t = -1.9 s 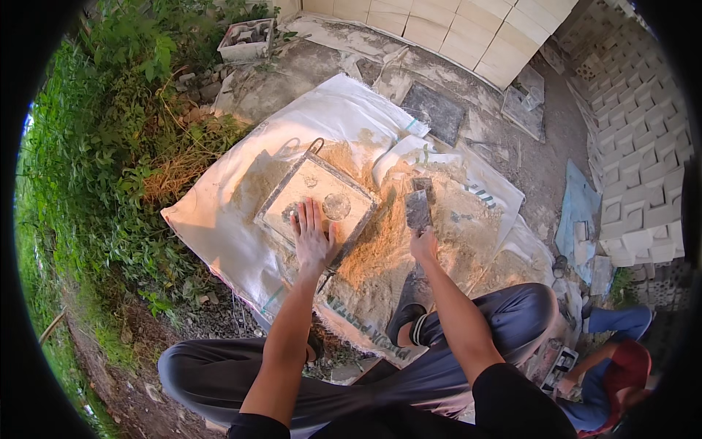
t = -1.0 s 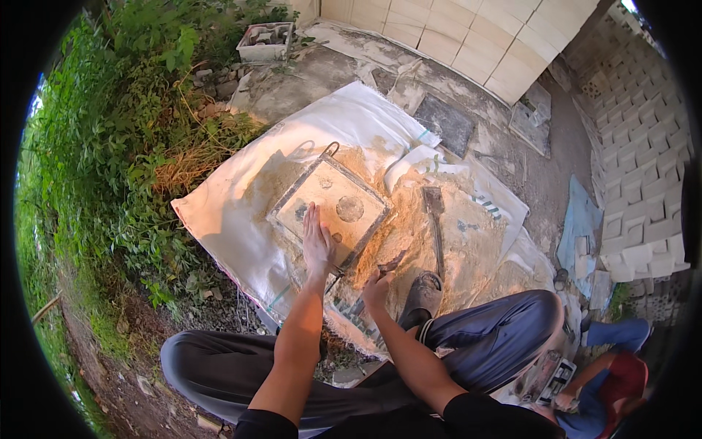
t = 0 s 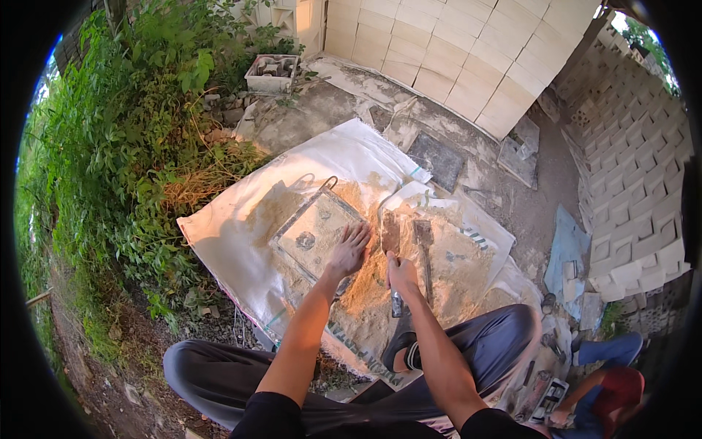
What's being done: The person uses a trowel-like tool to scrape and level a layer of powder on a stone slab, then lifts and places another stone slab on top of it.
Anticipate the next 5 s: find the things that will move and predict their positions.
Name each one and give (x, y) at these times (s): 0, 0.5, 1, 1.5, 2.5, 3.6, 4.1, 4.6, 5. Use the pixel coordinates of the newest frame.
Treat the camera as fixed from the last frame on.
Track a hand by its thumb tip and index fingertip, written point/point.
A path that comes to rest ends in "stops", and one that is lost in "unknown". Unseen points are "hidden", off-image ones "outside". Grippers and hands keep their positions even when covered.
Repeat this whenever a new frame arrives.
metal trowel with flat blade: (392, 244) (360, 251) (344, 259) (342, 261) (308, 300) (312, 271) (286, 301) (330, 229) (306, 252)
left hand: (370, 251)/(371, 232) (352, 236)/(346, 228) (342, 276)/(328, 273) (325, 286)/(324, 275) (285, 335)/(284, 320) (297, 300)/(292, 292) (269, 323)/(264, 312) (321, 252)/(311, 244) (290, 277)/(285, 269)
right hand: (389, 253)/(389, 272) (347, 270)/(347, 276) (353, 239)/(363, 223) (344, 256)/(360, 238) (308, 300)/(326, 280) (315, 268)/(330, 247) (296, 291)/(309, 272) (333, 225)/(346, 207) (308, 255)/(324, 233)

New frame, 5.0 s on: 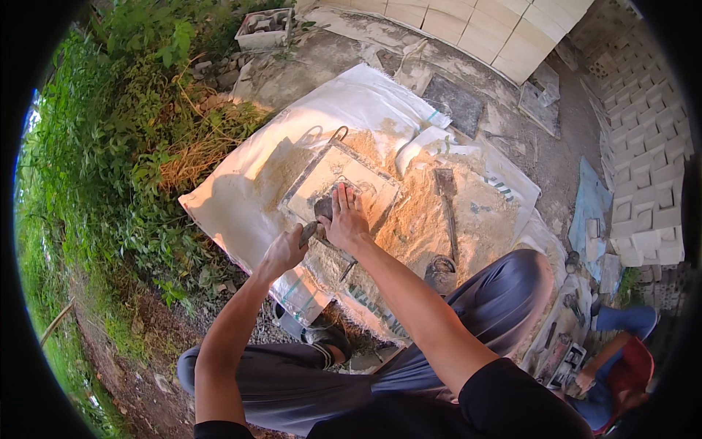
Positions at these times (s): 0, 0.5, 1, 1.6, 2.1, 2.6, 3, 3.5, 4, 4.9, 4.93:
metal trowel with flat blade: (320, 213) (299, 256) (337, 187) (304, 218) (278, 254) (318, 170) (293, 208) (263, 250) (331, 183) (333, 191) (343, 186)
left hand: (305, 242)/(298, 234) (281, 287)/(275, 278) (323, 221)/(315, 211) (283, 252)/(279, 244) (257, 287)/(252, 278) (303, 195)/(300, 187) (273, 242)/(270, 233) (244, 283)/(238, 273) (313, 214)/(309, 205) (314, 226)/(310, 214) (320, 223)/(315, 211)
right hand: (322, 216)/(338, 190) (299, 264)/(315, 237) (336, 190)/(350, 167) (307, 229)/(323, 199) (284, 260)/(299, 229) (329, 166)/(339, 143) (298, 211)/(308, 183) (273, 250)/(283, 222) (331, 185)/(349, 157) (335, 185)/(352, 160) (340, 184)/(357, 159)

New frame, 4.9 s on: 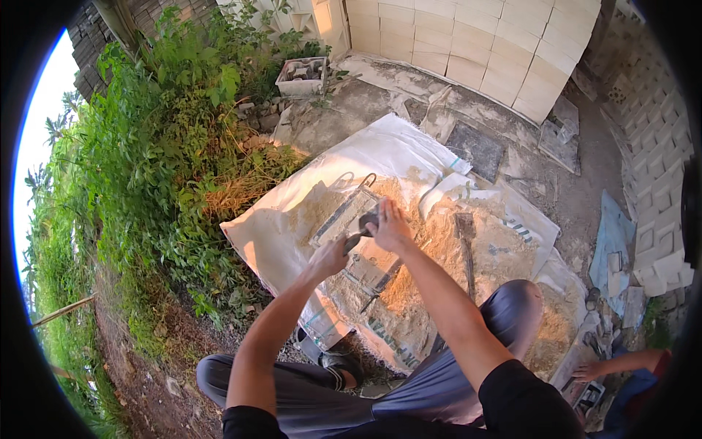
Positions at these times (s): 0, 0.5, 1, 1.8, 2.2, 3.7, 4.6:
metal trowel with flat blade: (365, 226) (340, 273) (351, 268) (348, 285) (312, 327) (438, 255) (437, 257)
left hand: (342, 258)/(340, 247) (318, 305)/(315, 296) (334, 302)/(332, 289) (328, 313)/(326, 304) (291, 346)/(292, 334) (386, 247)/(381, 227) (379, 231)/(376, 213)
right hand: (363, 224)/(379, 203) (341, 276)/(354, 249) (355, 265)/(371, 242) unknown

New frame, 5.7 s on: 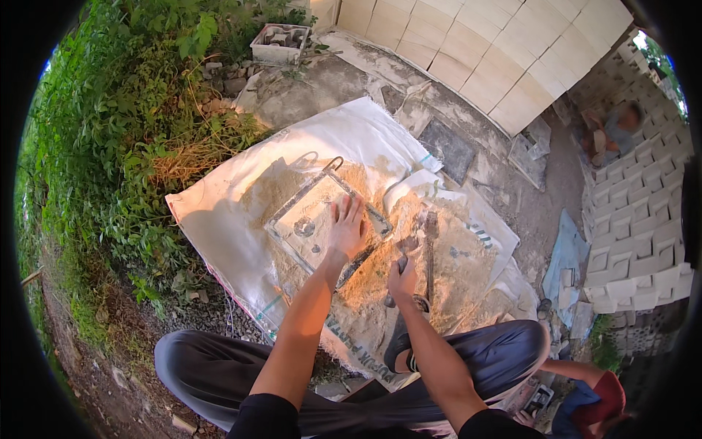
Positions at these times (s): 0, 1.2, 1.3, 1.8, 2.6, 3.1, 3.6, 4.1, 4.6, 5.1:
metal trowel with flat blade: (406, 250) (368, 211) (357, 207) (363, 218) (371, 216) (349, 213) (372, 234) (398, 265) (346, 202) (383, 250)
left hand: (365, 223)/(361, 199) (373, 216)/(355, 195) (359, 205)/(338, 187) (367, 219)/(344, 200) (376, 216)/(349, 198) unknown
right hand: (396, 263)/(405, 260) (386, 239)/(395, 232) (372, 234)/(382, 228) (380, 248)/(391, 240) (392, 243)/(404, 241) (367, 238)/(379, 236) (390, 259)/(401, 254) (421, 286)/(429, 281) (362, 226)/(373, 225) (397, 278)/(407, 272)

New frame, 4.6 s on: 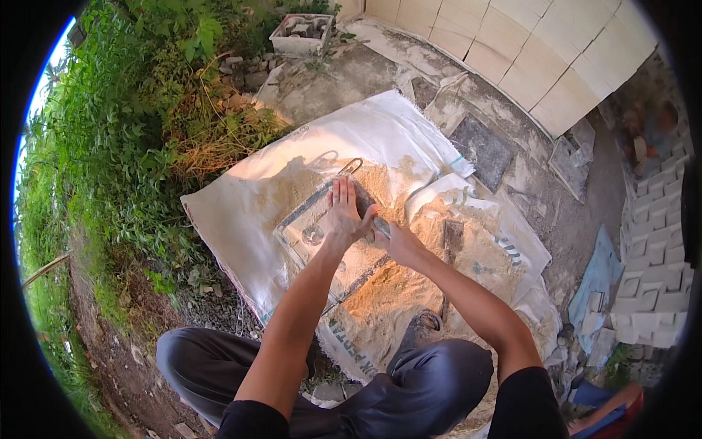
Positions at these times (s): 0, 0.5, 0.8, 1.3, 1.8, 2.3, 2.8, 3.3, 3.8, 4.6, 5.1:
metal trowel with flat blade: (365, 207) (401, 262) (384, 242) (376, 226) (409, 267) (394, 243) (364, 242) (400, 289) (339, 225) (383, 299) (342, 244)
right hand: (379, 234)/(393, 233) (411, 293)/(424, 287) (398, 272)/(411, 271) (389, 253)/(404, 249) (423, 295)/(436, 290) (409, 274)/(422, 272) (377, 271)/(392, 265) (417, 319)/(430, 309) (358, 257)/(371, 250) (401, 327)/(415, 318) (375, 271)/(391, 262)

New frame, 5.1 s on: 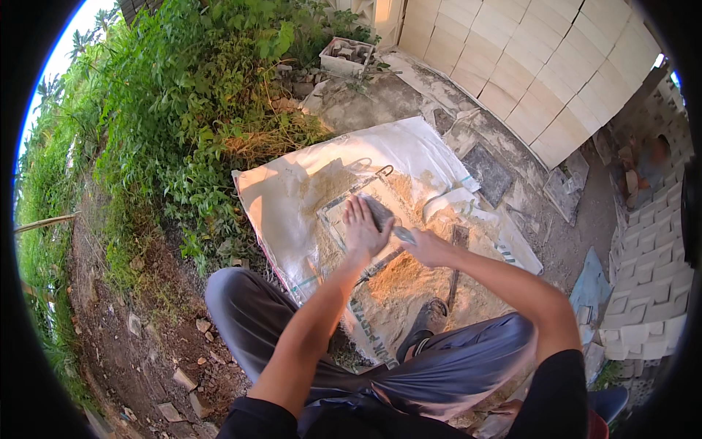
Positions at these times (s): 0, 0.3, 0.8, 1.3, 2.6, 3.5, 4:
metal trowel with flat blade: (383, 217) (348, 236) (382, 283) (422, 260) (388, 275) (443, 235) (453, 236)
left hand: (391, 218)/(358, 198) (357, 240)/(330, 215) (392, 290)/(367, 263) (353, 259)/(339, 240) (379, 224)/(368, 203) (430, 264)/(425, 252) (382, 303)/(377, 284)
right hand: (402, 245)/(412, 244) (358, 262)/(372, 260) (394, 312)/(406, 306) (411, 277)/(419, 287) (392, 239)/(400, 223) (436, 277)/(437, 276) (417, 272)/(424, 259)

